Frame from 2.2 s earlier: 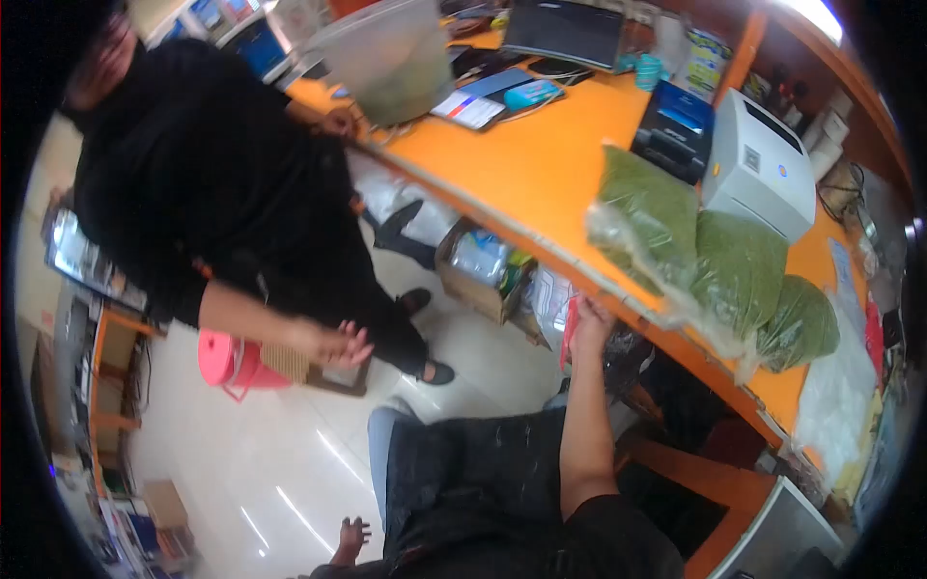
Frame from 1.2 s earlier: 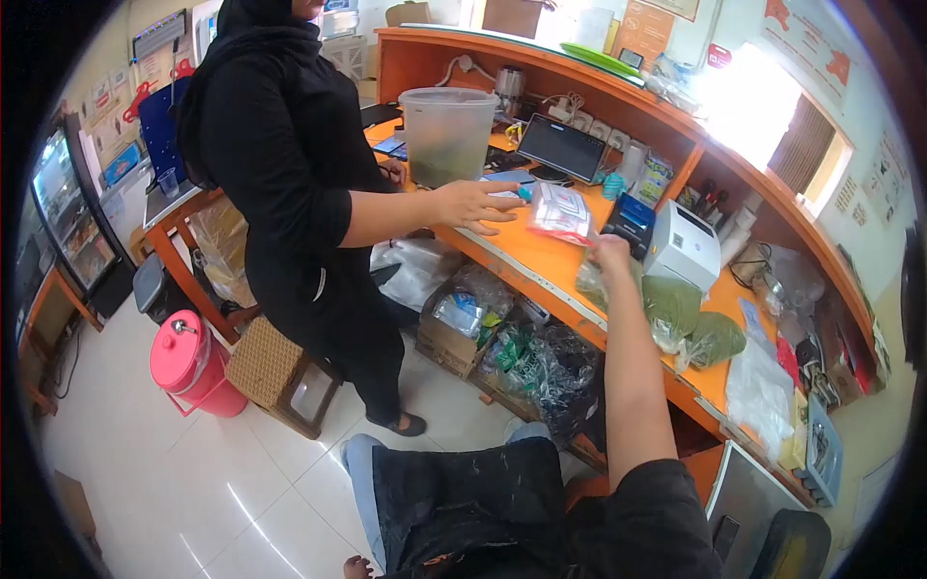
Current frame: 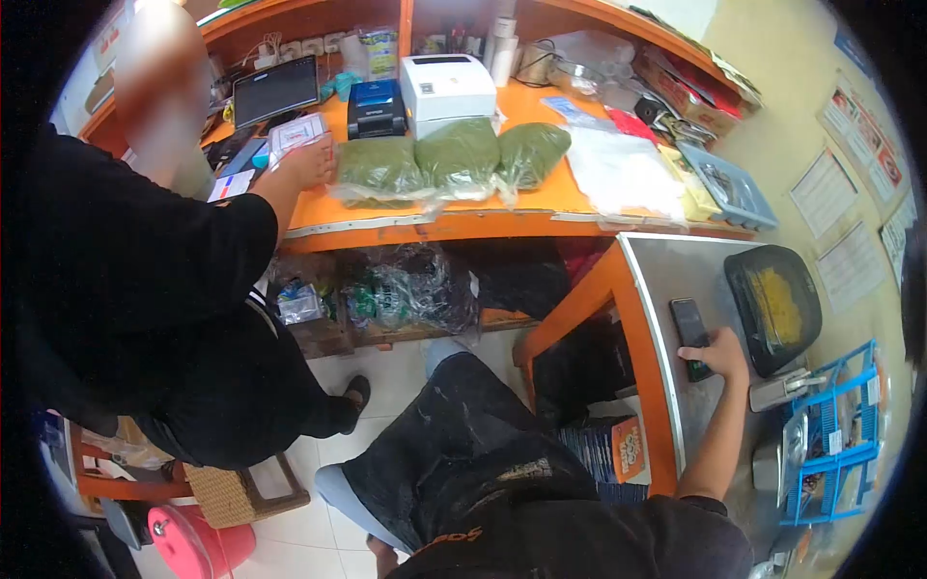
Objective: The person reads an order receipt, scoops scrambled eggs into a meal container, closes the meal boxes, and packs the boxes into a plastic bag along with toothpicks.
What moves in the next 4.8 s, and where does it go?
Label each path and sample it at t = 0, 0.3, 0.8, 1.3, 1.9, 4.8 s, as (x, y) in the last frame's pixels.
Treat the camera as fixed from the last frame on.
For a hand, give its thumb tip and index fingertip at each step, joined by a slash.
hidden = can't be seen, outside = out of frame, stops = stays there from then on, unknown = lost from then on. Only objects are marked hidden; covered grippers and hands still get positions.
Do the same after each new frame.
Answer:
black smartphone: (691, 336) (628, 325) (481, 299) (480, 311) (510, 377) hidden

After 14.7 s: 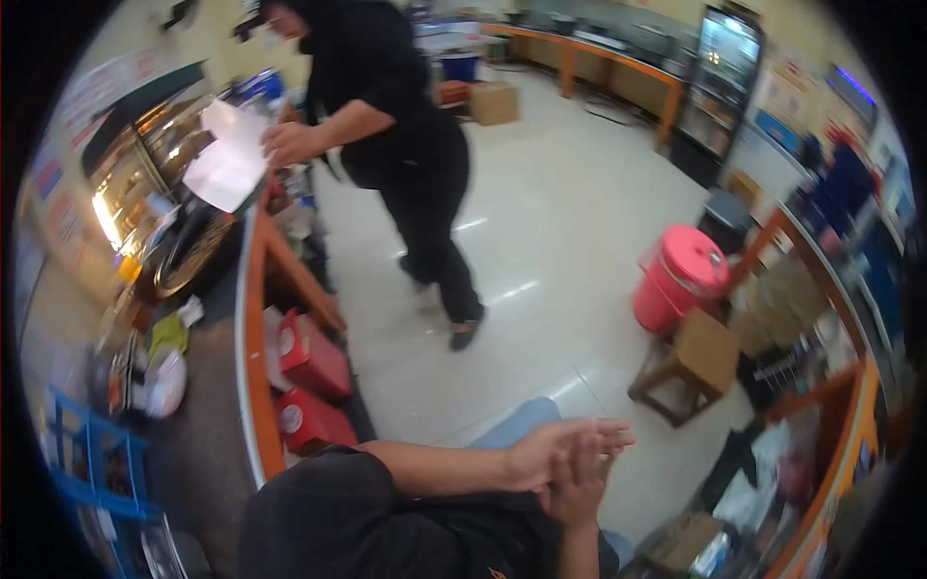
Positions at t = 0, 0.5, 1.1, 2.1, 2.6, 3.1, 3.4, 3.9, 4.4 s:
left hand: (592, 416)/(628, 424) (552, 541)/(618, 480) outside/(594, 546) (587, 550)/(629, 529) (625, 523)/(634, 517) (617, 526)/(626, 519) (620, 535)/(630, 528) stops
right hand: (527, 483)/(557, 445) (564, 559)/(628, 479) (560, 547)/(635, 514) (582, 551)/(599, 542) (674, 560)/(705, 551) outside outside outside outside

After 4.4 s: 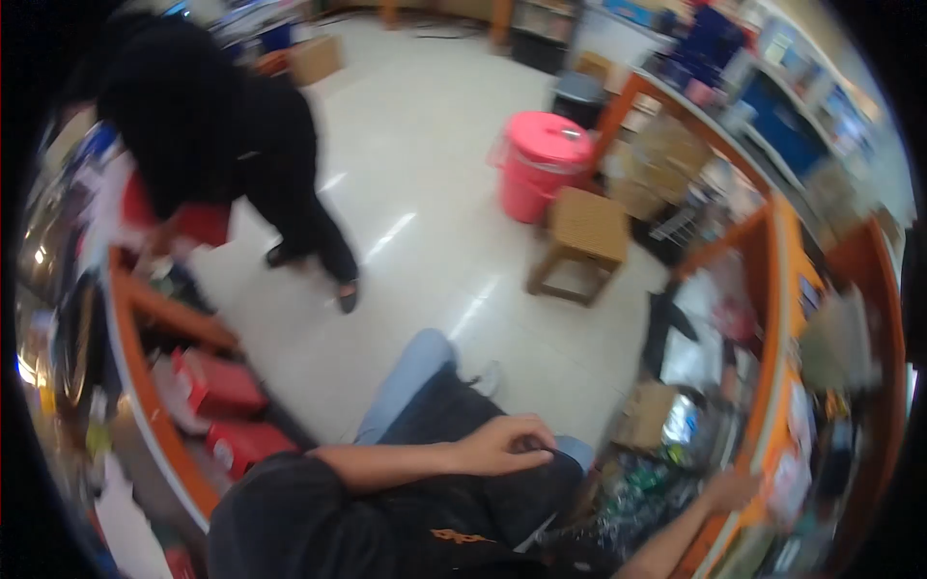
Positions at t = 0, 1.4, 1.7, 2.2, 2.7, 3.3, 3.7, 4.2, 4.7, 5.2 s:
white printed order receipt: hidden (791, 555) (790, 553) (797, 543) (796, 540) (791, 462) (604, 434) (577, 427) (670, 482) (810, 555)
left hand: (546, 457)/(553, 446) (436, 329)/(431, 325) (433, 331)/(426, 325) (438, 334)/(429, 328) (438, 331)/(430, 323) (434, 332)/(428, 322) (569, 427)/(585, 426) (522, 348)/(518, 331) (632, 454)/(634, 439) (783, 535)/(781, 534)
right hand: (741, 469)/(766, 472) (795, 560)/(793, 559) (781, 560)/(793, 566) (781, 559)/(792, 562) (777, 561)/(774, 572) (787, 471)/(800, 458) (612, 448)/(618, 428) (593, 461)/(595, 459) (660, 458)/(656, 456) (795, 545)/(794, 540)

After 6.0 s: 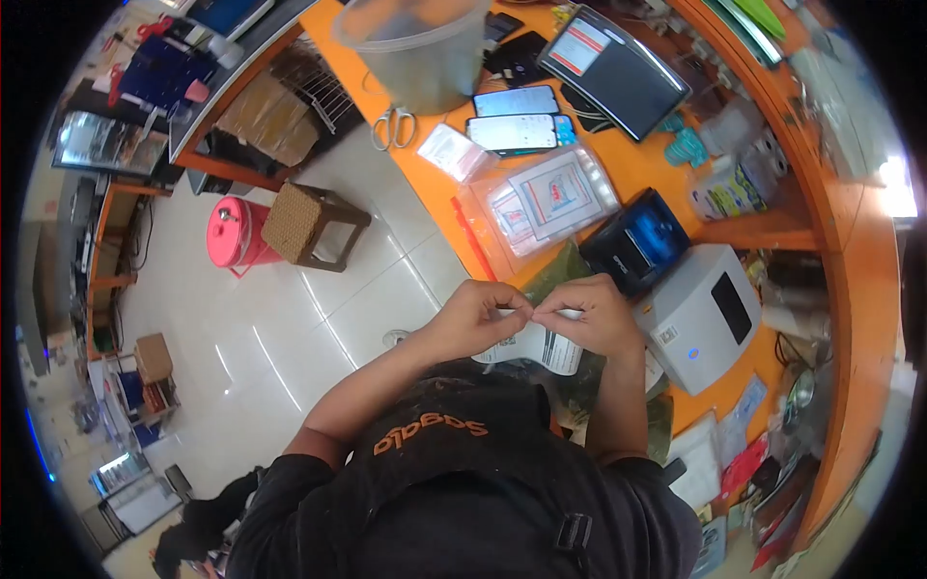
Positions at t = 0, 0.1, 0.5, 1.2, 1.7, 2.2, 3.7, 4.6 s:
white printed order receipt: (530, 345) (519, 337) (454, 347) (284, 359) (210, 391) (176, 396) outside (474, 570)
left hand: (522, 318)/(526, 315) (515, 301)/(518, 300) (443, 310)/(434, 335) (277, 332)/(283, 334) (190, 374)/(195, 372) (171, 417)/(173, 416) outside (479, 573)/(480, 568)
right hand: (539, 320)/(544, 312) (525, 309)/(533, 303) (538, 319)/(550, 320) (579, 128)/(605, 116) (205, 380)/(202, 368) (172, 382)/(176, 383) outside outside

